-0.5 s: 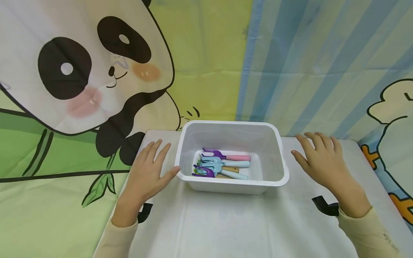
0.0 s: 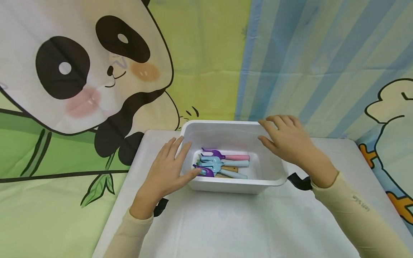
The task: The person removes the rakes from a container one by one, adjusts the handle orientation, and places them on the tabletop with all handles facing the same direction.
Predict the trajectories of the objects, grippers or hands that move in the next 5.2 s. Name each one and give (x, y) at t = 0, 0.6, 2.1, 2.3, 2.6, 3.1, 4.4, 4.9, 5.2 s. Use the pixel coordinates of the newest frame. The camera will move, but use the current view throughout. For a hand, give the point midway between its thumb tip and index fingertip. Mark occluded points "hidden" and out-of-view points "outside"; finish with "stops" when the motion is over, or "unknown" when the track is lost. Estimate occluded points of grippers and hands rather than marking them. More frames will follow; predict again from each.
light blue toy rake: (224, 163) (224, 163) (225, 163) (225, 164) (226, 162) (228, 155) (249, 137) (278, 130) (296, 136)
left hand: (192, 157) (205, 163) stops
right hand: (259, 131) (222, 143) (228, 166) (229, 166) (229, 164) (228, 155) (248, 139) (277, 131) (295, 138)

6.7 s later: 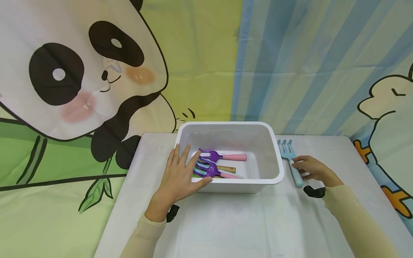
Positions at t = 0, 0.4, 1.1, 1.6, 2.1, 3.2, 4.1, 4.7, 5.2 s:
purple rake with pink handle: (219, 173) (219, 173) (219, 173) (219, 173) (219, 173) (218, 174) (219, 174) (221, 164) (228, 152)
right hand: (292, 164) (296, 158) (279, 134) (242, 131) (218, 146) (219, 176) (221, 179) (223, 168) (230, 155)

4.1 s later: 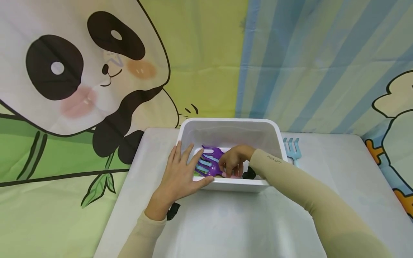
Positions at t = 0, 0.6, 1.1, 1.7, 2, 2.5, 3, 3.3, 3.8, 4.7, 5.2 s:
purple rake with pink handle: (222, 173) (224, 163) (231, 151) (254, 137) (280, 132) (311, 146) (317, 160) (316, 162) stops
right hand: (224, 177) (226, 167) (233, 154) (256, 143) (282, 138) (311, 150) (316, 162) (317, 165) (318, 165) (302, 133) (264, 129)

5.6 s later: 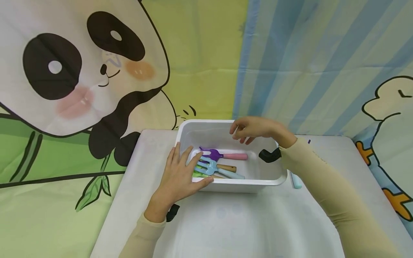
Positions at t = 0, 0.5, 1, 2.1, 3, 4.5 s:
light blue toy rake: (219, 171) (219, 171) (219, 171) (222, 168) (230, 152) (308, 137)
right hand: (232, 137) (219, 155) (219, 171) (223, 172) (229, 155) (308, 140)

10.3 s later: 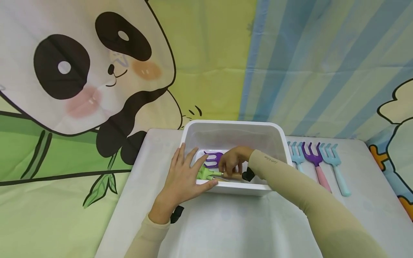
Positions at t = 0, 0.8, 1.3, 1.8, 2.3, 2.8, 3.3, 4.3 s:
green rake with wooden handle: (220, 174) (226, 164) (233, 155) (240, 150) (262, 149) (300, 166) (316, 204) (315, 219)
right hand: (224, 177) (229, 167) (237, 159) (245, 155) (266, 157) (300, 173) (314, 211) (315, 225)

